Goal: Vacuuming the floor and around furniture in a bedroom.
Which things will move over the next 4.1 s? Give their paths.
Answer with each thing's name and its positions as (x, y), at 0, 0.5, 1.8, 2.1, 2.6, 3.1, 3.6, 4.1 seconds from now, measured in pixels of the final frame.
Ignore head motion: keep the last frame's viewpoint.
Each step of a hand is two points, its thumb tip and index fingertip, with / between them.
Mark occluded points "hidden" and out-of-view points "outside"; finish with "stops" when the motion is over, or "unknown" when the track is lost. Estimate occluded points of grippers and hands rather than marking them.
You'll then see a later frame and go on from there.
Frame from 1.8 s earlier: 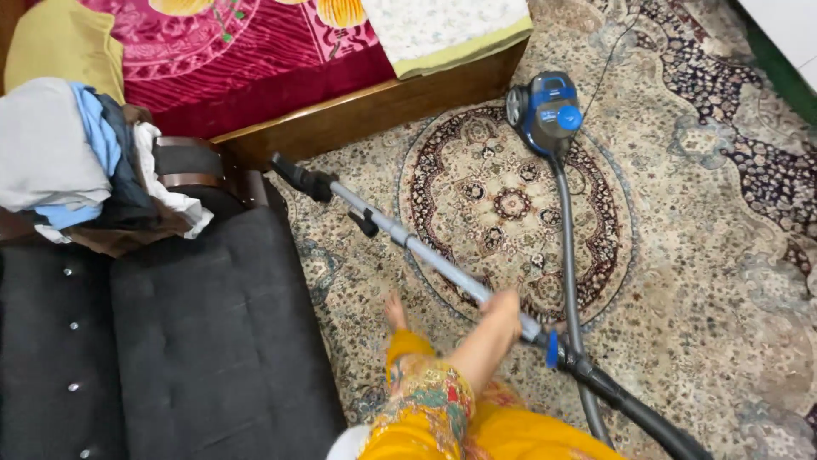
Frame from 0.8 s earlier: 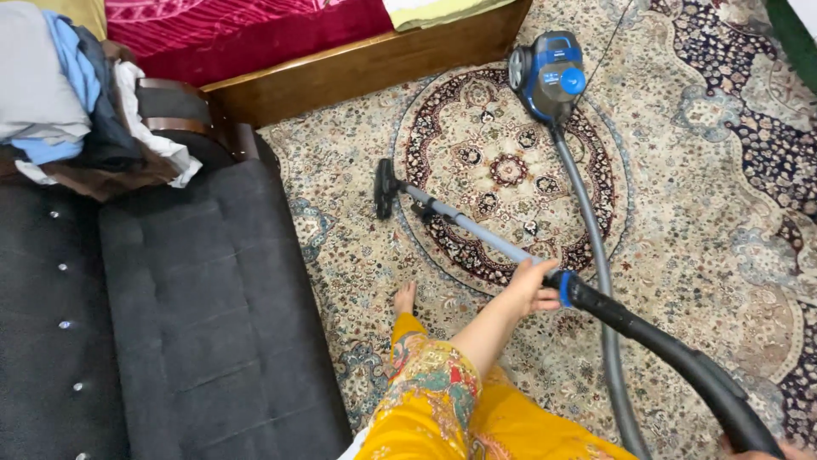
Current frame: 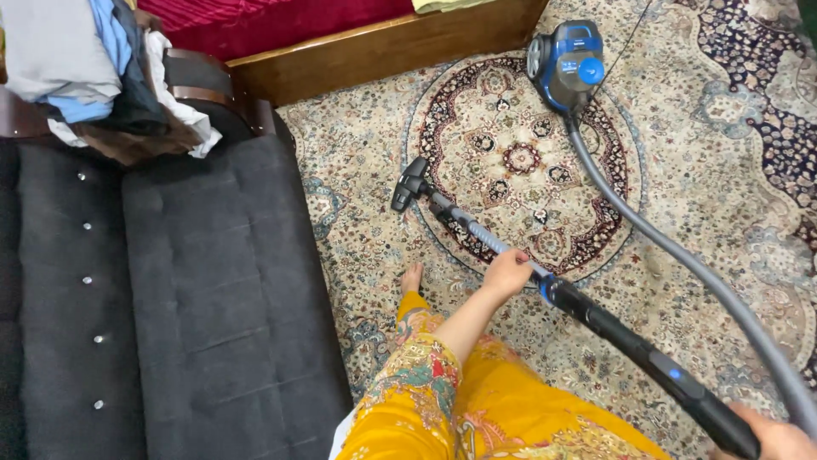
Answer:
vacuum wand with black handle and floor nozzle: (543, 281) (503, 284) (437, 184) (421, 164) (403, 150) (386, 112) (388, 112) (397, 128)
left hand: (528, 265)/(525, 262) (484, 254)/(482, 248) (457, 251)/(449, 267) (457, 212)/(456, 220) (446, 212)/(437, 219) (422, 159)/(417, 178) (419, 147)/(414, 173) (441, 180)/(430, 193)
right hand: (728, 439)/(723, 423) (635, 439)/(641, 398) (464, 293)/(476, 278) (435, 251)/(443, 245) (423, 243)/(427, 242) (404, 194)/(405, 203) (403, 189)/(412, 190) (413, 208)/(426, 212)

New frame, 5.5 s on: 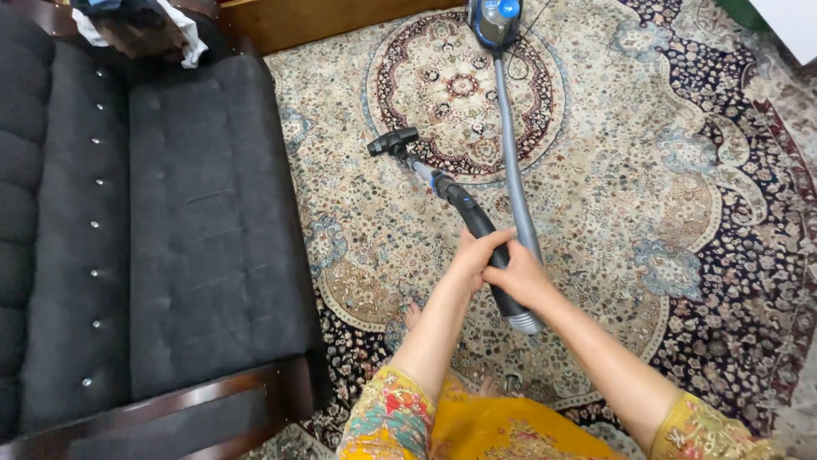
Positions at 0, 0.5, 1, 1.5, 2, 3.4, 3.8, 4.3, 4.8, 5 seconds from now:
vacuum wand with black handle and floor nozzle: (444, 187) (421, 149) (389, 125) (398, 145) (489, 159) (407, 92) (426, 82) (515, 100) (497, 117) (480, 109)
left hand: (507, 230)/(492, 230) (471, 194)/(461, 204) (438, 178)/(431, 183) (457, 186)/(432, 191) (579, 186)/(554, 196) (450, 143)/(436, 142) (479, 118)/(470, 131) (583, 123)/(571, 136) (551, 166)/(536, 174) (527, 161)/(513, 163)
right hand: (478, 267)/(488, 245) (446, 230)/(465, 210) (411, 203)/(428, 187) (434, 220)/(443, 206) (543, 229)/(546, 218) (430, 175)/(445, 158) (456, 151)/(472, 135) (550, 159)/(562, 149) (523, 197)/(541, 185) (503, 192)/(519, 179)

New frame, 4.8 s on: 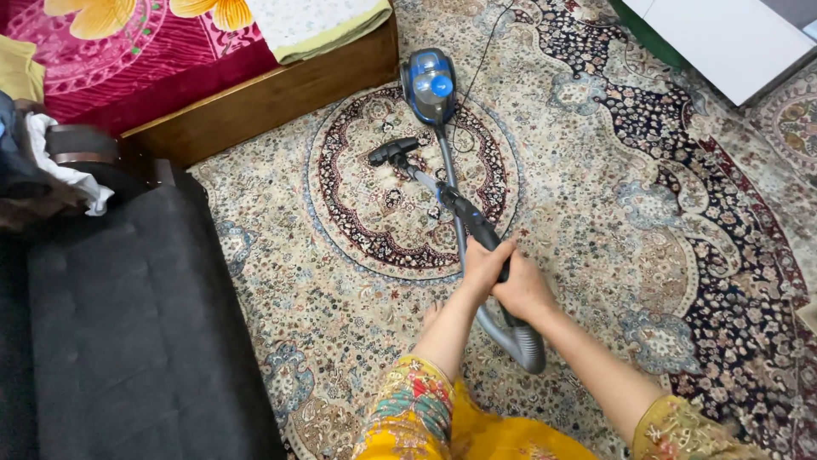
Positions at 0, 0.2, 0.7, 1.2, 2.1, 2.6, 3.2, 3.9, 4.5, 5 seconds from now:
vacuum wand with black handle and floor nozzle: (448, 195) (429, 188) (397, 146) (410, 175) (459, 331) outside outside outside (361, 310) (346, 275)
blue and gray vacuum canister: (429, 86) (429, 86) (429, 86) (429, 86) (429, 86) (429, 86) (557, 262) (475, 224) stops
left hand: (512, 240)/(498, 250) (487, 236)/(472, 238) (449, 186)/(436, 185) (465, 222)/(456, 226) (520, 386)/(506, 386) outside outside outside (423, 357)/(412, 358) (407, 321)/(395, 319)
right hand: (489, 279)/(505, 260) (467, 274)/(482, 255) (435, 220)/(447, 203) (445, 252)/(458, 235) (506, 440)/(516, 407) outside outside outside (406, 411)/(420, 378) (396, 368)/(405, 342)

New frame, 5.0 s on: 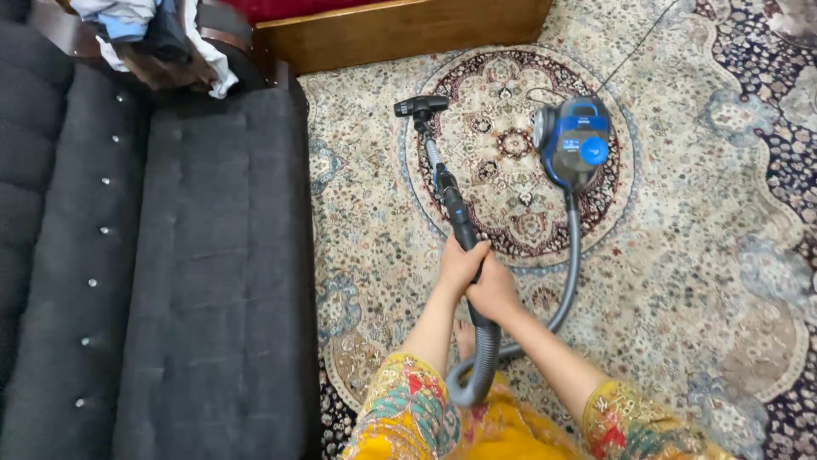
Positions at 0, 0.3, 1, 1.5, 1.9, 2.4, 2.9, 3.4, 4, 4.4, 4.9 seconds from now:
vacuum wand with black handle and floor nozzle: (446, 181) (446, 170) (444, 218) (452, 274) (461, 312) (456, 325) (423, 257) (371, 198) (323, 165) (310, 178) (313, 239)
left hand: (486, 241)/(471, 238) (488, 230)/(472, 231) (483, 271)/(467, 276) (502, 335)/(486, 336) (507, 363)/(494, 364) (516, 401)/(495, 394) (470, 327)/(456, 324) (422, 259)/(410, 262) (360, 213)/(354, 221) (348, 228)/(342, 238) (354, 289)/(347, 296)
right hand: (465, 275)/(478, 258) (473, 263)/(482, 245) (471, 303)/(478, 287) (484, 389)/(493, 361) (489, 429)/(500, 394) (501, 459)/(508, 420) (451, 371)/(464, 344) (401, 296)/(414, 269) (336, 245)/(348, 225) (325, 259)/(338, 242) (326, 328)/(339, 307)

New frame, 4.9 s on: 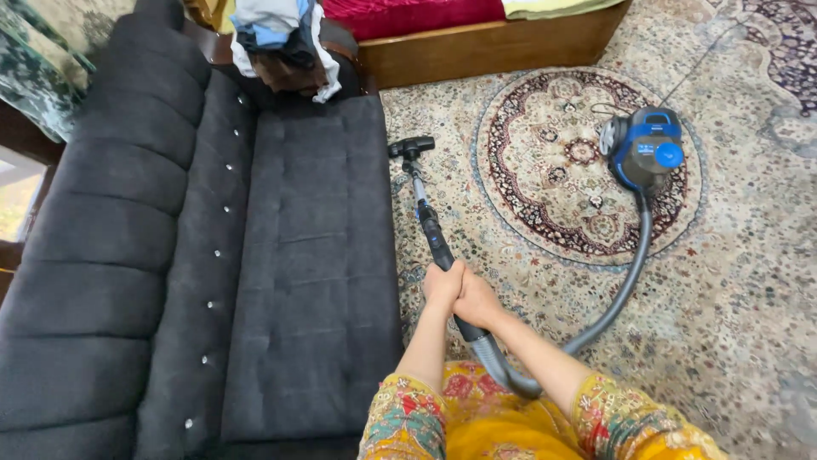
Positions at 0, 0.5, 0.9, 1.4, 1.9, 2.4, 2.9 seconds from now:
vacuum wand with black handle and floor nozzle: (426, 215) (444, 269) (463, 313) (491, 348) (565, 376) (559, 333) (535, 255)
left hand: (461, 264)/(448, 271) (473, 321)/(460, 323) (494, 369)/(477, 370) (529, 412)/(511, 411) outside/(609, 457) (603, 422)/(580, 411) (577, 325)/(559, 321)
right hand: (444, 294)/(452, 276) (457, 360)/(466, 341) (476, 417)/(485, 394) outside/(519, 441) outside (571, 459)/(590, 434) (549, 354)/(566, 336)

